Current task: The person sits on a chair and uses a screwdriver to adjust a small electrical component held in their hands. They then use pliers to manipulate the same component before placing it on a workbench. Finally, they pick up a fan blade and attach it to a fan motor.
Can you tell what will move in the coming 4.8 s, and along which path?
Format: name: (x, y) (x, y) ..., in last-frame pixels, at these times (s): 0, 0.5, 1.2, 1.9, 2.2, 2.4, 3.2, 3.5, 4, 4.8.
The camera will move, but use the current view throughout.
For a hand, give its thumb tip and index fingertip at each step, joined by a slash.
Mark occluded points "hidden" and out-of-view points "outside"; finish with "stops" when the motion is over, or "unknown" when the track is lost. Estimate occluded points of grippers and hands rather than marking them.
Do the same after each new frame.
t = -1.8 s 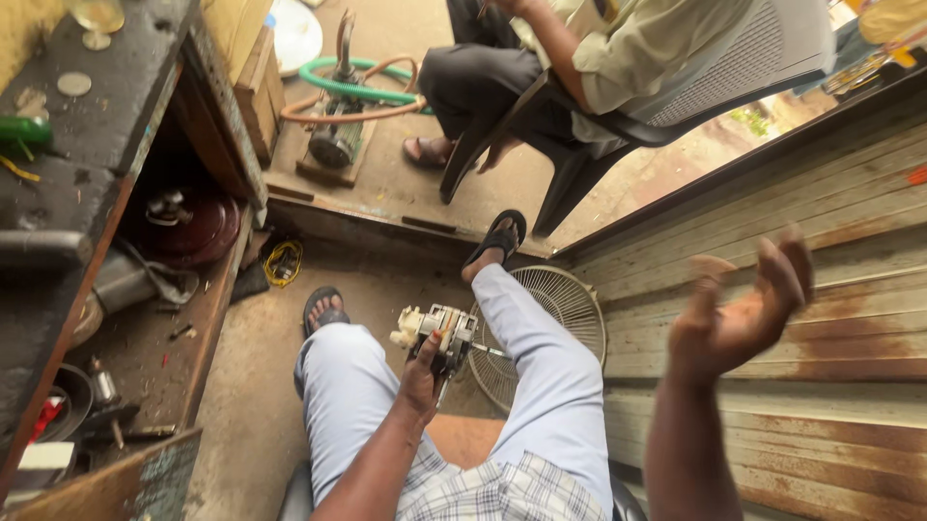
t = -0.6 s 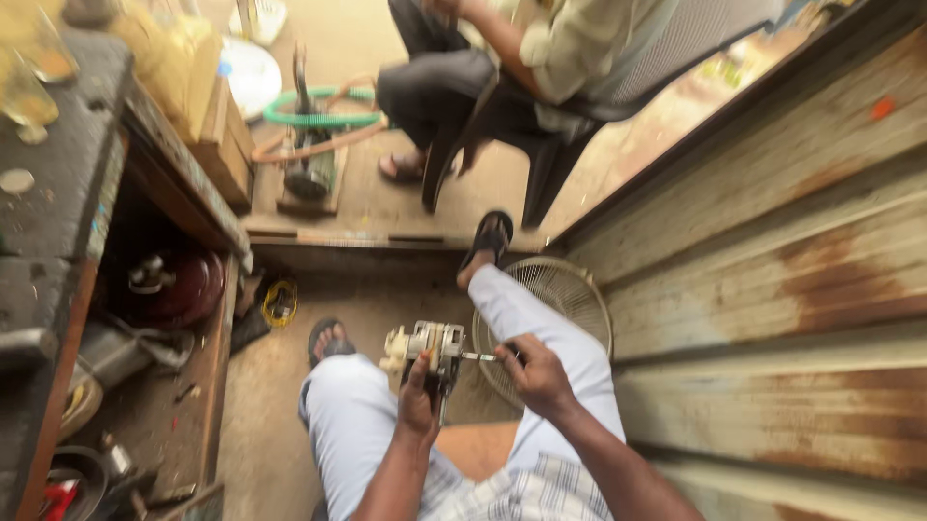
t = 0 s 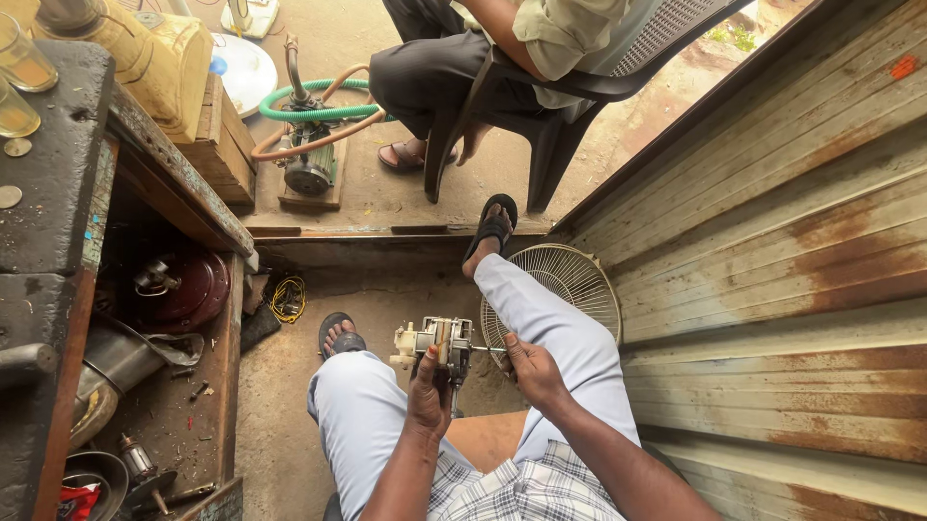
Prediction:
right hand: (508, 339)/(505, 370) (497, 355)/(502, 346) (500, 356)/(501, 354) (501, 356)/(502, 353) (513, 341)/(505, 368) (507, 346)/(506, 363) (505, 356)/(502, 359) (514, 343)/(505, 367) (505, 362)/(504, 362) (509, 353)/(506, 380)

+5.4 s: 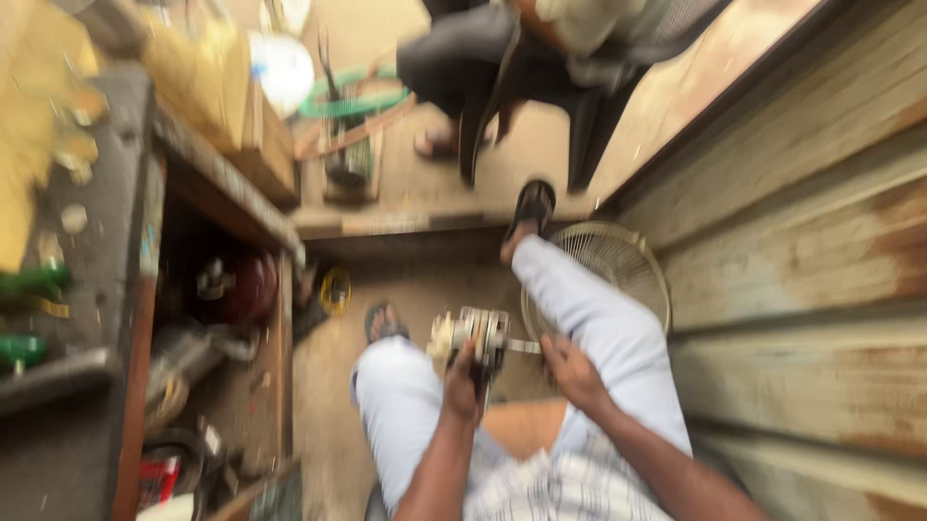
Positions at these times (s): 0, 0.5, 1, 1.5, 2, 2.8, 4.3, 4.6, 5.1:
small metal fan motor with shaft: (474, 339) (476, 342) (477, 332) (478, 350) (487, 377) (465, 342) (454, 338) (460, 347) (455, 347)
left hand: (468, 338)/(487, 333) (470, 341)/(487, 335) (471, 327)/(471, 316) (471, 346)/(487, 331) (485, 394)/(494, 368) (458, 344)/(470, 333) (455, 329)/(470, 317) (452, 352)/(466, 334) (446, 351)/(464, 338)
right hand: (541, 342)/(542, 360) (539, 359)/(538, 352) (533, 333)/(529, 327) (538, 360)/(538, 355) (574, 367)/(573, 394) (529, 331)/(531, 350) (528, 319)/(522, 354) (533, 334)/(531, 364) (523, 351)/(522, 350)

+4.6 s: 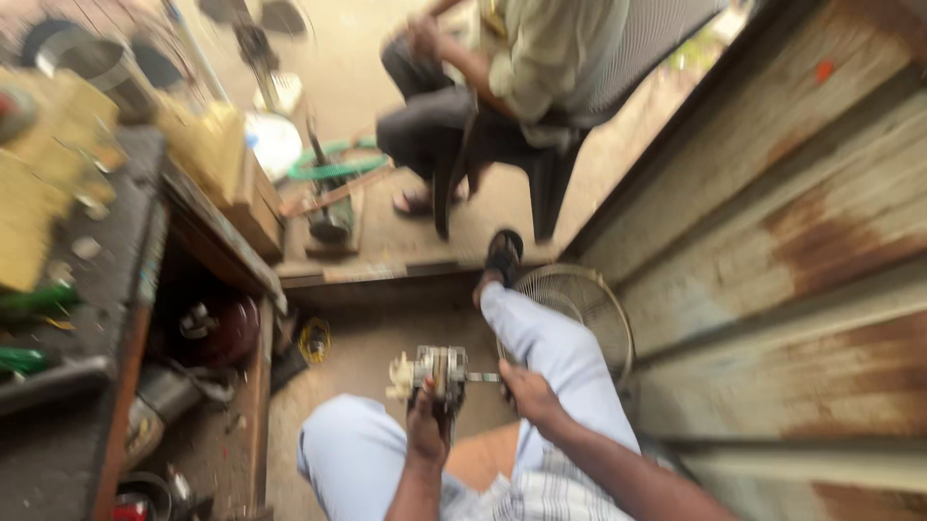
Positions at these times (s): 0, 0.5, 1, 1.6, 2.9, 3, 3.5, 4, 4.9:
left hand: (425, 380)/(439, 365) (419, 379)/(438, 369) (421, 383)/(437, 369) (412, 379)/(435, 367) (419, 373)/(439, 364) (417, 369)/(437, 360) (425, 359)/(424, 342) (414, 367)/(433, 358) (415, 379)/(435, 371)
right hand: (502, 362)/(503, 393) (493, 378)/(493, 379) (498, 365)/(504, 394) (490, 372)/(490, 373) (492, 361)/(496, 376) (489, 364)/(490, 367) (491, 339)/(491, 343) (490, 354)/(491, 362) (488, 367)/(489, 380)

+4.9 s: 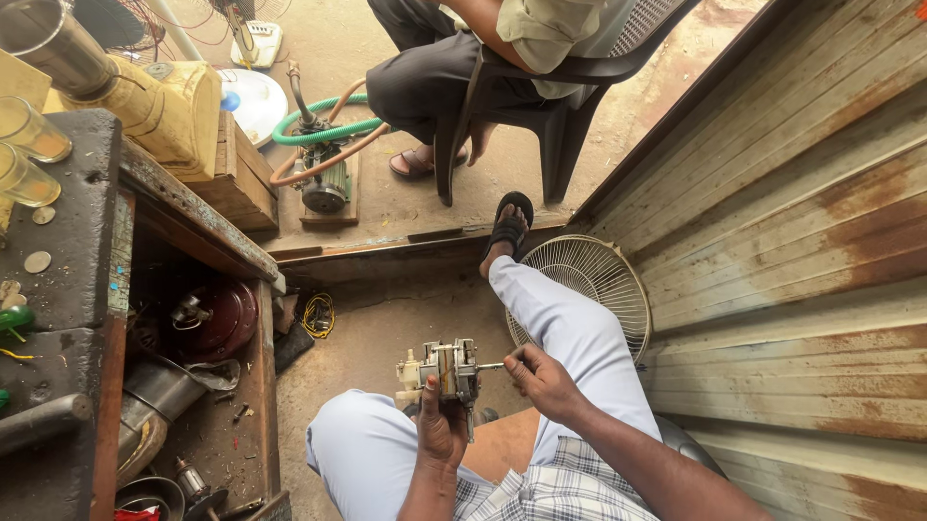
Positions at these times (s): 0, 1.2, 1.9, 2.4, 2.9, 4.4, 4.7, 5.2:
small metal fan motor with shaft: (443, 372) (445, 367) (448, 365) (451, 368) (449, 372) (445, 380) (437, 376) (417, 370)
left hand: (431, 378)/(451, 364) (434, 373)/(455, 357) (437, 372)/(454, 355) (436, 376)/(455, 359) (433, 377)/(454, 357) (420, 388)/(456, 362) (418, 387)/(449, 359) (390, 374)/(427, 341)
right hand: (509, 361)/(510, 372) (608, 282)/(578, 299) (518, 373)/(525, 349) (528, 352)/(526, 385) (516, 374)/(515, 358) (510, 380)/(513, 374) (508, 352)/(524, 363) (491, 345)/(505, 349)

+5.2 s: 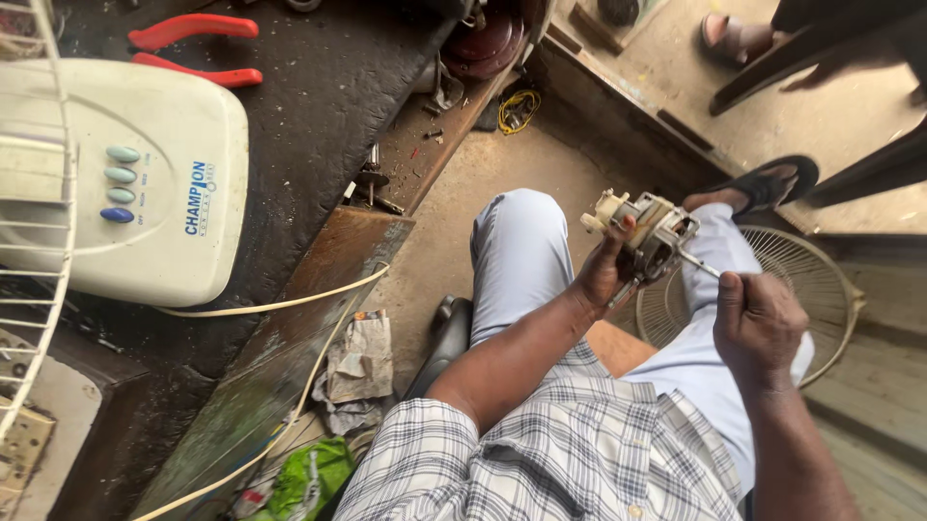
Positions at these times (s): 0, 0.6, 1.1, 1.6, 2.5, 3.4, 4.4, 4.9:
small metal fan motor with shaft: (643, 234) (637, 225) (628, 215) (611, 233) (638, 236) (664, 258) (667, 240) (651, 229)
hammer with dark handle: outside outside outside outside (726, 331) (732, 286) (719, 315) (700, 341)
left hand: (628, 217)/(668, 219) (628, 203)/(660, 208) (617, 201)/(650, 207) (610, 206)/(637, 208) (595, 211)/(675, 224) (618, 218)/(690, 230) (617, 227)/(670, 223) (600, 210)/(670, 217)
right hand: (726, 275)/(730, 289) outside outside outside (713, 373)/(750, 336) (749, 336)/(786, 278) (704, 347)/(747, 308) (696, 368)/(733, 335)

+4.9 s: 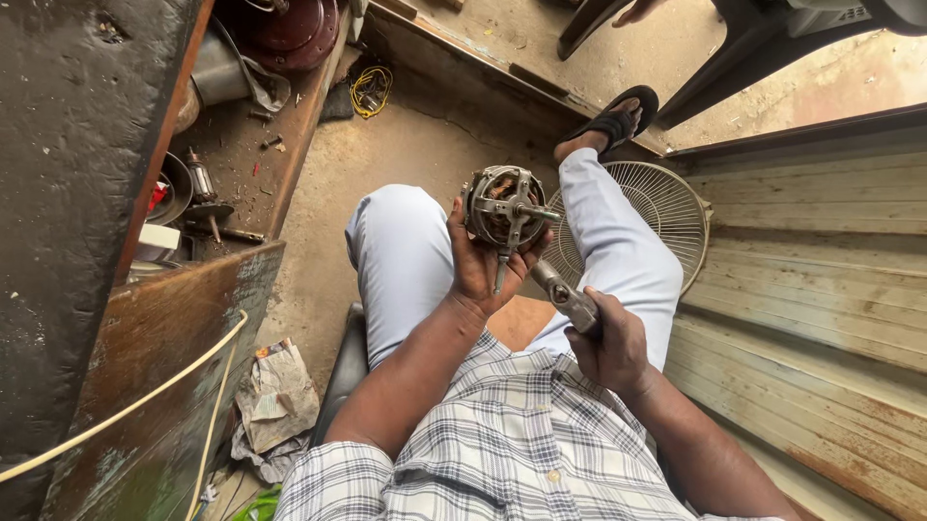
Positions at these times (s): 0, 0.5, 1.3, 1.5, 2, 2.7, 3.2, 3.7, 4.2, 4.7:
small metal fan motor with shaft: (505, 207) (513, 211) (509, 217) (513, 223) (520, 233) (529, 237) (548, 223) (511, 207) (515, 251) (496, 190)
hammer with dark handle: (574, 304) (557, 312) (582, 312) (557, 290) (626, 305) (612, 270) (651, 226) (425, 104) outside outside
left hand: (452, 200)/(521, 191) (465, 202)/(531, 196) (457, 199)/(539, 199) (464, 201)/(545, 202) (466, 205)/(554, 210) (475, 210)/(549, 202) (512, 211)/(558, 196) (499, 192)/(536, 184) (514, 213)/(535, 203) (512, 231)/(496, 153)
right hand: (575, 331)/(597, 294) (555, 329)/(578, 291) (582, 336)/(602, 303) (573, 323)/(593, 293) (615, 324)/(630, 290) (610, 301)/(635, 266) (640, 261)/(666, 219) (457, 171)/(440, 83) (118, 190)/outside (696, 170)/(739, 108)

